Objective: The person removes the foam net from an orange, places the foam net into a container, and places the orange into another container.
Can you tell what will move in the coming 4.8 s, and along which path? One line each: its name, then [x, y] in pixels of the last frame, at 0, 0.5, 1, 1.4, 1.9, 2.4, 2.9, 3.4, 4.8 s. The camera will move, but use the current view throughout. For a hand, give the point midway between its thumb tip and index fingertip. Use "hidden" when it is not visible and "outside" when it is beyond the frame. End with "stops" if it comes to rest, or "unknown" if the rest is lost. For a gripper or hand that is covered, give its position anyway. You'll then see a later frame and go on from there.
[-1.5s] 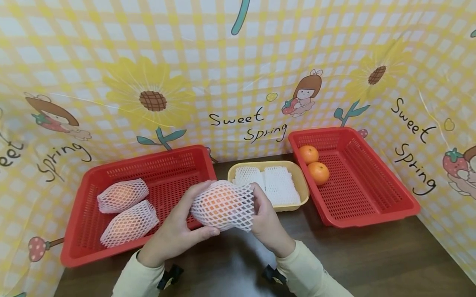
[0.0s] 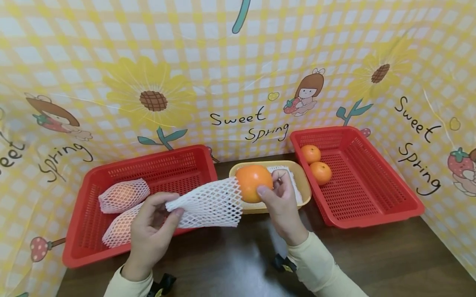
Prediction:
orange: [254, 182] [299, 157] [337, 160] [338, 175] [330, 190] [328, 189] [324, 191] [325, 194] [327, 195]
white foam net: [209, 205] [217, 225] [213, 226] [210, 227] [209, 226] [210, 227] [210, 227] [213, 230] [252, 176]
left hand: [175, 203] [183, 214] [181, 216] [178, 216] [176, 215] [178, 216] [178, 216] [181, 215] [225, 215]
right hand: [256, 183] [300, 157] [329, 157] [325, 175] [318, 188] [319, 188] [314, 189] [318, 186] [252, 174]

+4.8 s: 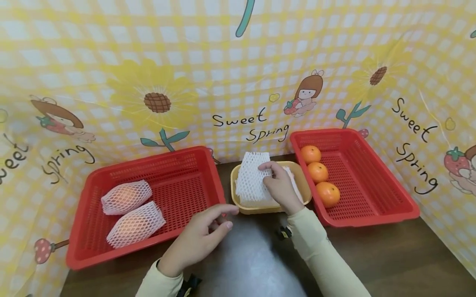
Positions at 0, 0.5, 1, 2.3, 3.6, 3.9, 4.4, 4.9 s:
white foam net: [254, 177] [247, 182] [247, 185] [251, 183] stops
orange: [133, 226] [133, 226] [133, 226] [139, 222] [160, 209] [161, 213] [174, 197] [196, 201]
white foam net: [136, 225] [136, 225] [136, 225] [144, 221] [163, 211] [164, 214] [179, 199] [202, 203]
left hand: [229, 215] [233, 220] [231, 221] [143, 207] [163, 201] [159, 208] [172, 194] [194, 200]
right hand: [254, 174] [241, 173] [230, 192] [239, 172] [251, 178] [250, 179] [248, 182] [219, 206]

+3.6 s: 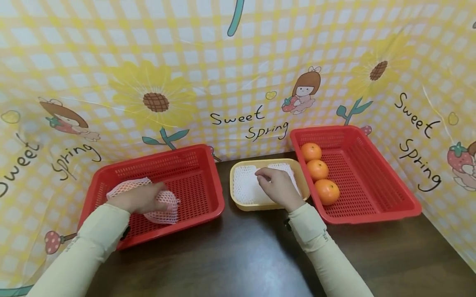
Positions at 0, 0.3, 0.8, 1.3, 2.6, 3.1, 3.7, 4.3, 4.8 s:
orange: [160, 205] [161, 209] [172, 193] [190, 196] [211, 201] [214, 200] [222, 194] [257, 177] [312, 144]
white foam net: [162, 207] [163, 209] [177, 195] [196, 198] [214, 202] [212, 201] [210, 197] [208, 207] [207, 210]
left hand: [163, 197] [160, 204] [172, 191] [190, 196] [203, 200] [201, 200] [193, 203] [193, 209] [191, 211]
right hand: [249, 175] [247, 176] [245, 179] [215, 202] [210, 200] [216, 197] [220, 189] [254, 170] [308, 134]

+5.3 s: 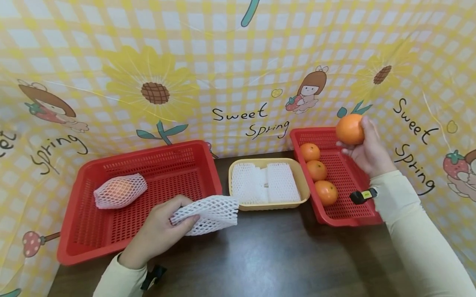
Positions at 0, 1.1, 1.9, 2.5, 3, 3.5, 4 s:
orange: [352, 130] [329, 152] [327, 152] [328, 152] stops
white foam net: [207, 214] [204, 217] [205, 218] [207, 219] [212, 229] [238, 248] [260, 173]
left hand: [190, 214] [185, 217] [186, 217] [187, 218] [195, 224] [228, 215] [237, 177]
right hand: [347, 118] [319, 148] [315, 145] [319, 145] [310, 140] [239, 239] [253, 172]

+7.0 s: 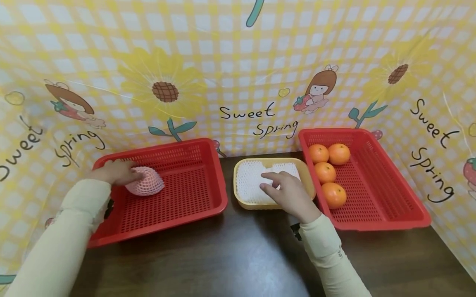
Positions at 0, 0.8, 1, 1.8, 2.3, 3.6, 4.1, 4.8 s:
orange: [144, 180] [155, 172] [160, 168] [212, 202] [216, 204] [246, 189] [263, 184] [273, 181]
white foam net: [146, 181] [158, 172] [164, 170] [214, 203] [216, 205] [214, 192] [201, 193] [194, 195]
left hand: [134, 169] [152, 168] [159, 167] [209, 201] [211, 201] [189, 188] [176, 187] [168, 187]
right hand: [253, 181] [249, 184] [245, 187] [233, 186] [228, 196] [239, 184] [263, 172] [276, 168]

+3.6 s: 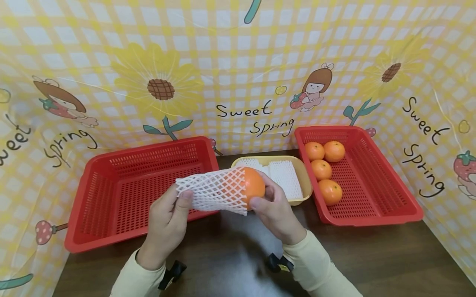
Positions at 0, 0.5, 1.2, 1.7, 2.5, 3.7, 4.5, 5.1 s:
orange: [246, 187] [263, 182] [273, 179] [311, 161] [352, 147] [340, 168] [348, 169] [348, 169]
white foam net: [213, 191] [200, 193] [193, 194] [192, 195] [198, 198] [203, 203] [252, 233] [249, 227]
left hand: [187, 188] [174, 186] [166, 186] [166, 187] [173, 188] [180, 193] [234, 209] [230, 192]
right hand: [238, 182] [262, 171] [274, 166] [309, 152] [336, 142] [332, 161] [259, 223] [246, 218]

